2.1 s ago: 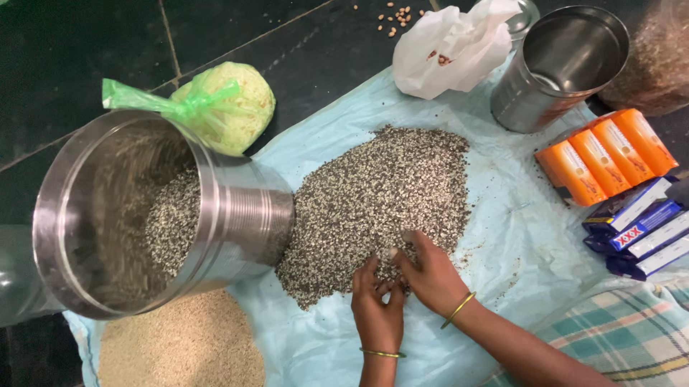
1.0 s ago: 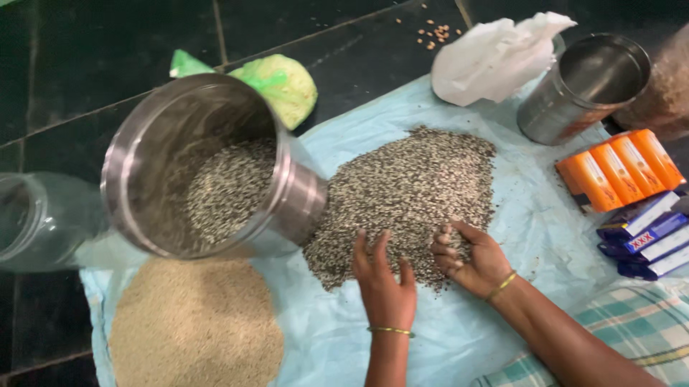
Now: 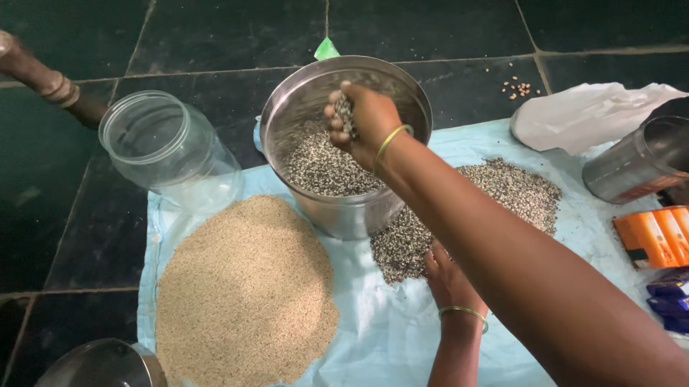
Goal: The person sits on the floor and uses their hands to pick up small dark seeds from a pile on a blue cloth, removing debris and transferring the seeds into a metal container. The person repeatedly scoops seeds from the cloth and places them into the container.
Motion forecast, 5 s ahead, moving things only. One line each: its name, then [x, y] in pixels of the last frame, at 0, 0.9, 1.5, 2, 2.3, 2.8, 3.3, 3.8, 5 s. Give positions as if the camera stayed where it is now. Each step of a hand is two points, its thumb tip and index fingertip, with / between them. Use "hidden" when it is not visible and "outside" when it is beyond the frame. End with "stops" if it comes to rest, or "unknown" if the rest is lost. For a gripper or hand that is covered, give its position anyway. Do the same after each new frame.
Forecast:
pile of black and white seeds: [490, 204] [490, 204] [502, 214] [492, 207] [492, 205] [472, 212] [463, 214] [446, 214] [446, 214]
handful of black and white seeds: hidden hidden hidden hidden hidden [483, 252] [487, 246] [482, 244] [399, 65]
left hand: [487, 255]/[458, 229] [473, 258]/[449, 234] [450, 254]/[396, 235] [451, 270]/[404, 251] [464, 266]/[438, 251] [481, 268]/[466, 247] [503, 278]/[480, 248] [565, 302]/[540, 243] [474, 251]/[436, 224]
right hand: [345, 83]/[336, 96] [377, 133]/[384, 85] [528, 243]/[565, 237] [502, 235]/[529, 223] [505, 241]/[524, 224] [500, 246]/[483, 236] [502, 239]/[481, 232] [498, 236]/[487, 234] [413, 31]/[400, 15]

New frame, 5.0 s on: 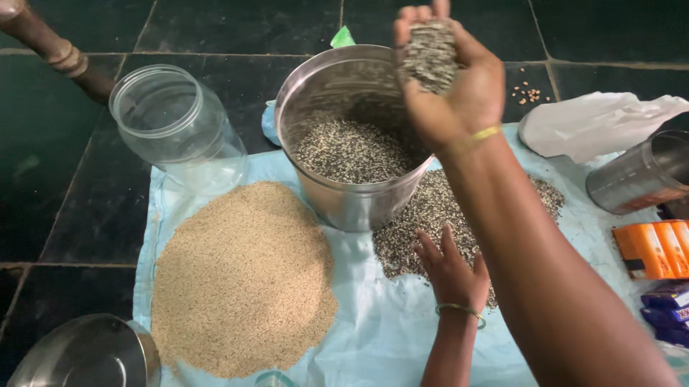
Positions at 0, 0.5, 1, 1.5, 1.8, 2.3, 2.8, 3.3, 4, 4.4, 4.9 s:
pile of black and white seeds: [441, 215] [441, 215] [441, 215] [474, 232] [466, 227] [477, 223] [468, 232] [465, 230] [470, 224] [471, 233] [462, 230]
handful of black and white seeds: hidden hidden hidden hidden hidden hidden hidden hidden hidden [514, 268] [541, 281]
left hand: [481, 255]/[444, 225] [483, 252]/[449, 224] [475, 253]/[440, 223] [446, 253]/[403, 226] [445, 261]/[401, 234] [493, 279]/[489, 241] [450, 291]/[420, 260] [471, 294]/[442, 259] [523, 286]/[527, 265] [474, 261]/[471, 240] [478, 261]/[475, 247]
right hand: [449, 21]/[437, 3] [346, 119]/[345, 119] [518, 171]/[515, 155] [543, 247]/[571, 236] [518, 243]/[545, 222] [507, 261]/[510, 221] [526, 283]/[543, 263] [493, 284]/[505, 267] [489, 251]/[477, 267] [518, 242]/[510, 265] [538, 251]/[542, 271]

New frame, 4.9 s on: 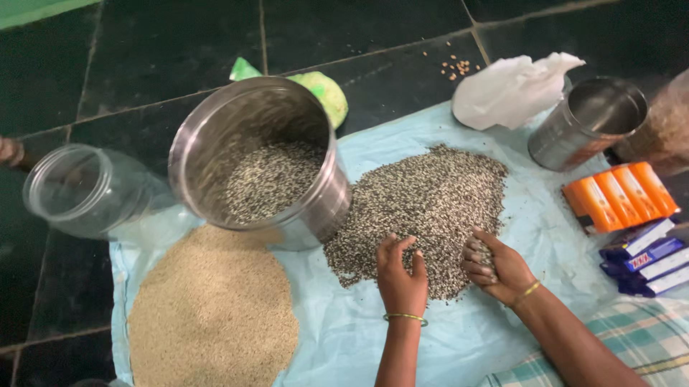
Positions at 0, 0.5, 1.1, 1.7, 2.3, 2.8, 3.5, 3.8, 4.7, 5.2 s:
handful of black and white seeds: [482, 258] [441, 164] hidden hidden hidden hidden hidden hidden hidden hidden
left hand: [418, 252]/[412, 240] [419, 248]/[410, 235] [419, 248]/[408, 233] [411, 249]/[405, 238] [445, 299]/[442, 314] [417, 263]/[422, 260] [363, 252]/[341, 244] [372, 266]/[327, 268] [398, 288]/[400, 312] [371, 249]/[371, 242]
right hand: [476, 229]/[481, 248] [427, 126]/[440, 151] [243, 108]/[260, 108] [456, 308]/[449, 318] [457, 268]/[461, 277] [458, 245]/[448, 242] [426, 271]/[415, 269] [422, 278]/[412, 274] [424, 266]/[415, 275] [408, 292]/[389, 280]

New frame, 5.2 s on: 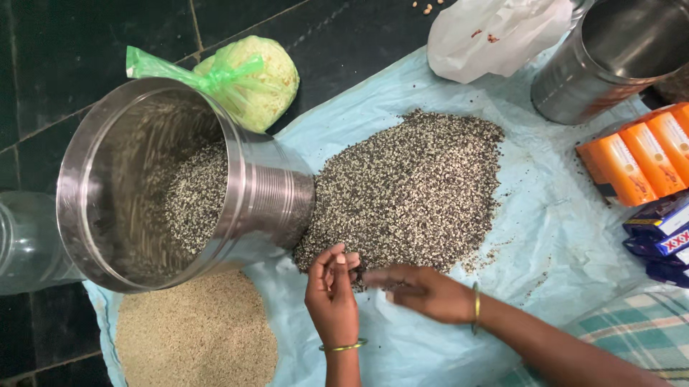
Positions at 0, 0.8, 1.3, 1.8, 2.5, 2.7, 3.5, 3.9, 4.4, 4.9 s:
handful of black and white seeds: hidden hidden hidden hidden hidden [412, 256] [411, 236] [298, 139] hidden hidden
left hand: [340, 259]/[341, 247] [332, 260]/[338, 253] [375, 266]/[354, 242] [370, 266]/[351, 237] [396, 266]/[378, 234] [401, 271]/[390, 236] [350, 253]/[341, 231] [358, 253]/[347, 230] [352, 257]/[347, 231] [355, 241]/[347, 222]
right hand: [390, 302]/[368, 287] [384, 323]/[361, 306] [396, 282]/[383, 294] [434, 288]/[409, 295] [435, 246]/[413, 248] [429, 240]/[412, 241] [421, 210]/[411, 203] [307, 91]/[273, 74] [137, 188]/[161, 177] [252, 227]/[228, 214]

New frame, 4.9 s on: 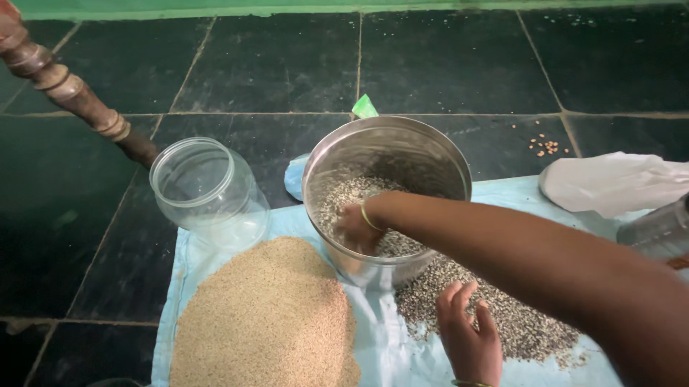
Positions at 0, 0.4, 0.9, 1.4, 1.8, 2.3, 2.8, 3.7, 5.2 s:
pile of black and white seeds: [490, 301] [490, 301] [490, 301] [490, 301] [490, 301] [490, 301] [490, 301] [490, 301] [489, 282]
left hand: [481, 304]/[474, 286] [490, 304]/[483, 286] [490, 304]/[482, 289] [490, 302]/[481, 288] [490, 301]/[481, 284] [494, 298]/[485, 283] [491, 311]/[484, 294] [479, 339]/[480, 327] [487, 346]/[474, 315]
right hand: [368, 258]/[343, 239] [369, 206]/[352, 203] [405, 228]/[393, 224] [365, 184]/[372, 184] [368, 238]/[341, 240] [401, 174]/[374, 172] [588, 306]/[574, 296] outside [509, 325]/[500, 327]

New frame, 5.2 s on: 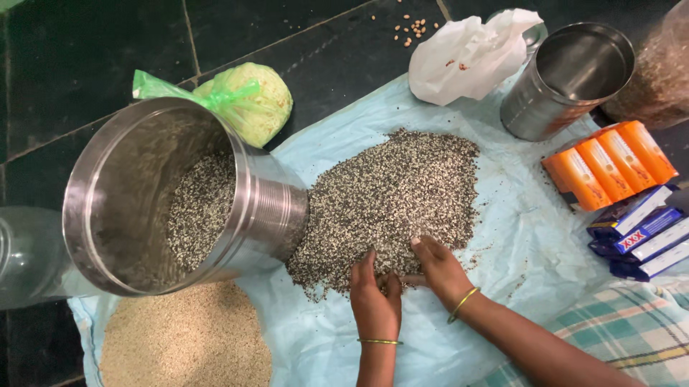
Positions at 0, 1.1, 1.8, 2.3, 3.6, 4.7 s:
pile of black and white seeds: [388, 206] [394, 204] [394, 204] [394, 204] [366, 213] [365, 222]
handful of black and white seeds: [396, 263] [401, 247] [160, 197] hidden hidden hidden
left hand: [391, 274]/[373, 249] [334, 270]/[332, 251] [337, 267]/[339, 249] [343, 263]/[339, 247] [495, 301]/[485, 268] [514, 299]/[495, 267]
right hand: [417, 240]/[421, 239] [409, 222]/[392, 215] [122, 150]/[117, 158] [310, 191]/[306, 177] [459, 187]/[483, 157] [431, 167]/[451, 138]

